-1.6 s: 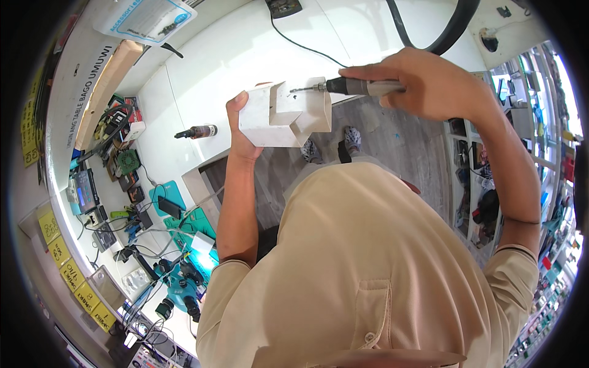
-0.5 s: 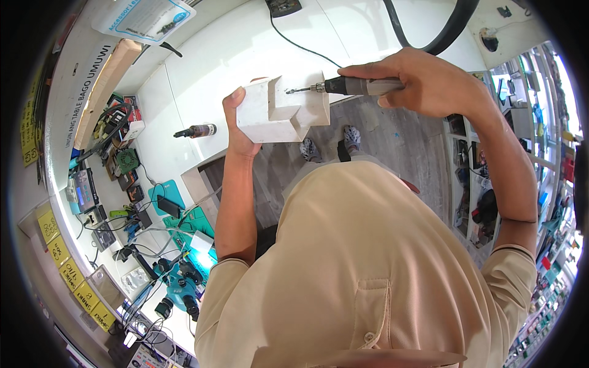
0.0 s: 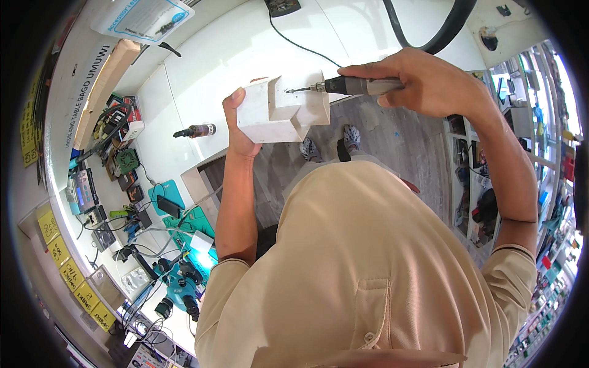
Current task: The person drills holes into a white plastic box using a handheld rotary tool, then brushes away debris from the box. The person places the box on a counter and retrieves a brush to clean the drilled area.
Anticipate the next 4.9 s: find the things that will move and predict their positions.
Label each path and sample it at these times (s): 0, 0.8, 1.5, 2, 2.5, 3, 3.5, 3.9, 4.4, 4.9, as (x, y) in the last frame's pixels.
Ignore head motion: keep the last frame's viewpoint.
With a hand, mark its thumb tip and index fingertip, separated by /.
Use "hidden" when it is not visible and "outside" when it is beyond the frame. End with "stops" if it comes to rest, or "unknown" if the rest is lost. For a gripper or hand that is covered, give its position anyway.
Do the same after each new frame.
white hexagonal plastic box: (281, 109) (276, 108) (275, 109) (275, 110) (276, 107) (275, 109) (273, 110) (274, 109) (270, 108) (265, 103)
gray corded rotary tool with drill bit: (363, 86) (364, 92) (361, 85) (359, 86) (360, 84) (358, 84) (356, 85) (356, 85) (360, 83) (345, 61)
left hand: (233, 90)/(266, 79) (229, 91)/(261, 78) (227, 93)/(259, 80) (228, 95)/(260, 81) (229, 92)/(259, 80) (228, 94)/(259, 81) (226, 96)/(257, 83) (227, 97)/(255, 83) (222, 98)/(253, 84) (209, 101)/(248, 82)
right hand: (387, 98)/(348, 71) (391, 102)/(350, 73) (383, 99)/(344, 69) (387, 99)/(341, 68) (390, 98)/(346, 69) (386, 98)/(342, 69) (375, 97)/(341, 70) (375, 98)/(340, 70) (381, 96)/(338, 65) (379, 93)/(342, 54)

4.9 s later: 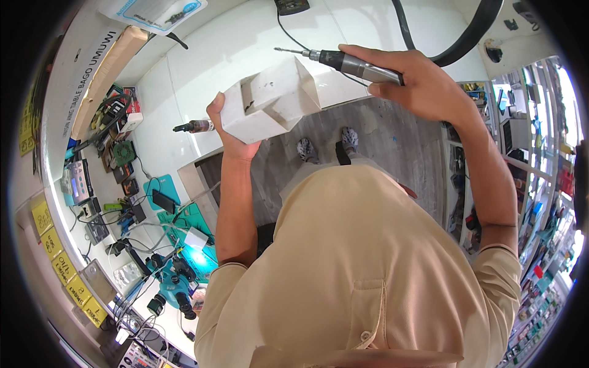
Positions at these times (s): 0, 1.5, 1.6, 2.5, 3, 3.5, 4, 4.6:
white hexagonal plastic box: (270, 101) (234, 112) (243, 108) (244, 101) (219, 116) (232, 108) (226, 116) (204, 131)
gray corded rotary tool with drill bit: (354, 65) (333, 77) (324, 68) (289, 91) (289, 135) (302, 116) (313, 110) (323, 112)
left hand: (213, 96)/(254, 80) (181, 125)/(216, 73) (190, 122)/(221, 72) (219, 124)/(236, 90) (184, 125)/(197, 98) (190, 109)/(211, 78) (176, 115)/(205, 70) (160, 133)/(175, 90)
right hand: (385, 99)/(351, 58) (326, 102)/(327, 78) (317, 91)/(318, 76) (274, 126)/(280, 90) (316, 157)/(275, 119) (322, 137)/(292, 96) (327, 133)/(305, 86) (327, 133)/(306, 87)

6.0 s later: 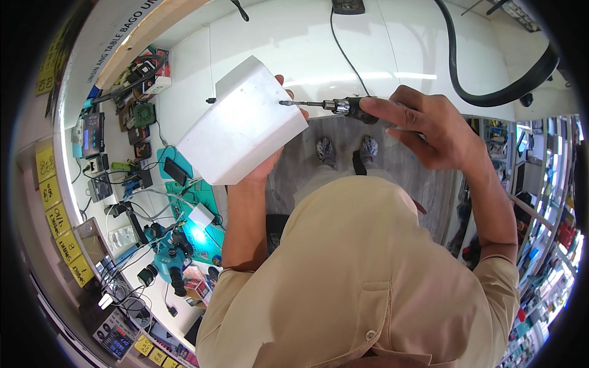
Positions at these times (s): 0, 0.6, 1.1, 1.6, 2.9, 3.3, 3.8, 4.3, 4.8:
white hexagonal plastic box: (243, 122) (238, 129) (265, 116) (278, 115) (249, 121) (271, 97) (283, 100) (265, 83) (270, 89)
gray corded rotary tool with drill bit: (370, 111) (391, 88) (351, 85) (352, 78) (364, 83) (348, 73) (350, 95) (336, 101) (355, 81)
left hand: (216, 103)/(251, 75) (203, 109)/(252, 70) (216, 97)/(241, 70) (212, 96)/(256, 77) (200, 125)/(229, 67) (245, 122)/(242, 61) (300, 137)/(259, 69) (290, 116)/(226, 59) (295, 125)/(233, 68)
right hand: (400, 130)/(361, 102) (407, 114)/(382, 72) (339, 114)/(344, 100) (334, 106)/(337, 98) (342, 116)/(348, 88) (306, 118)/(312, 68) (334, 126)/(327, 87) (373, 127)/(324, 74) (375, 113)/(333, 55)

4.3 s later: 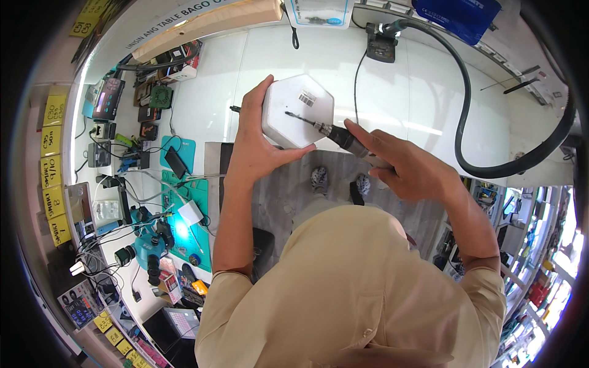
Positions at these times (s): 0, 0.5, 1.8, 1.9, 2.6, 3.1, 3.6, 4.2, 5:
white hexagonal plastic box: (297, 112) (301, 120) (341, 157) (337, 151) (309, 135) stops
gray corded rotary tool with drill bit: (354, 146) (376, 134) (360, 108) (360, 108) (360, 146) (363, 152) (361, 150) stops
left hand: (310, 148)/(269, 78) (313, 157)/(274, 90) (334, 174)/(334, 111) (331, 157)/(329, 108) (306, 134)/(304, 118) (313, 139)/(302, 117) (311, 140)/(302, 123) stops
right hand: (379, 176)/(351, 120) (384, 165)/(364, 106) (352, 123)/(345, 111) (351, 119)/(345, 107) (371, 172)/(359, 118) (376, 172)/(359, 130) (372, 169)/(356, 129) (373, 164)/(354, 128) (372, 162)/(355, 125)

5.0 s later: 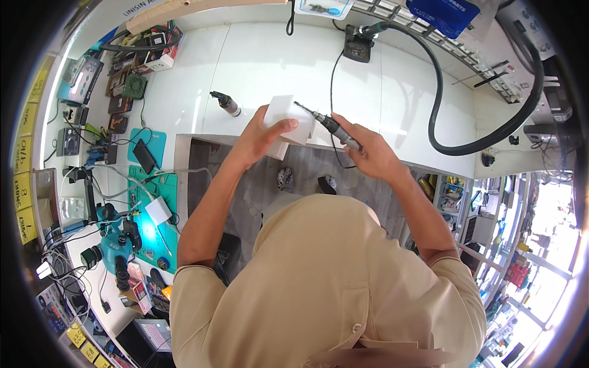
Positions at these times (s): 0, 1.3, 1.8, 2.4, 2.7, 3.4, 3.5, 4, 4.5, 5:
white hexagonal plastic box: (287, 125) (281, 118) (261, 84) (263, 87) (262, 86) (263, 85) (262, 87) (228, 125) (223, 171) (223, 180)
gray corded rotary tool with drill bit: (341, 133) (338, 148) (326, 132) (329, 126) (326, 129) (328, 118) (327, 119) (347, 106) (387, 104) (397, 107)
left hand: (295, 122)/(279, 113) (285, 107)/(277, 102) (274, 89)/(247, 79) (273, 89)/(247, 80) (273, 88)/(244, 81) (274, 90)/(243, 83) (272, 91)/(243, 84) (194, 143)/(211, 114) (191, 180)/(210, 160) (193, 184)/(212, 168)
right hand: (350, 149)/(335, 113) (352, 164)/(332, 128) (332, 151)/(324, 111) (334, 145)/(327, 103) (330, 147)/(322, 108) (330, 137)/(324, 99) (329, 139)/(323, 99) (343, 128)/(347, 94) (393, 116)/(390, 97) (290, 90)/(303, 69)

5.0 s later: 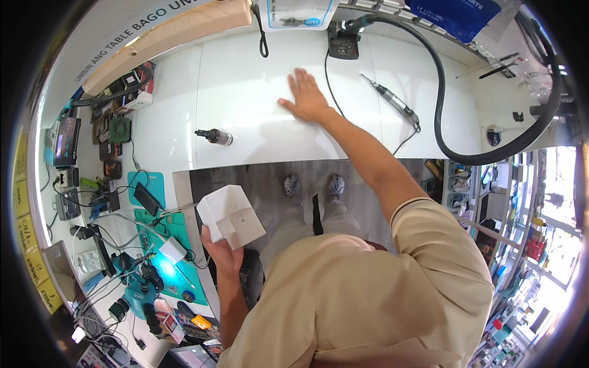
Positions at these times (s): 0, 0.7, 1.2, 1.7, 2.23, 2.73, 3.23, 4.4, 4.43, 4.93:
white hexagonal plastic box: (229, 216) (226, 206) (239, 202) (444, 205) (485, 241) (494, 219) (508, 220) (510, 257) (509, 258) (500, 226)
left hand: (200, 227)/(215, 205) (197, 215)/(215, 193) (204, 212)/(224, 191) (421, 162)/(408, 175) (464, 204)/(458, 199) (462, 170)/(458, 174) (489, 177)/(488, 178) (491, 269)/(514, 242) (491, 269)/(515, 242) (497, 239)/(501, 206)
right hand: (279, 104)/(288, 78) (265, 168)/(265, 139) (283, 221)/(284, 210) (470, 205)/(457, 183) (494, 254)/(494, 238) (482, 223)/(507, 217) (495, 226)/(514, 216) (512, 274)/(513, 256) (512, 273)/(513, 255) (504, 262)/(504, 241)

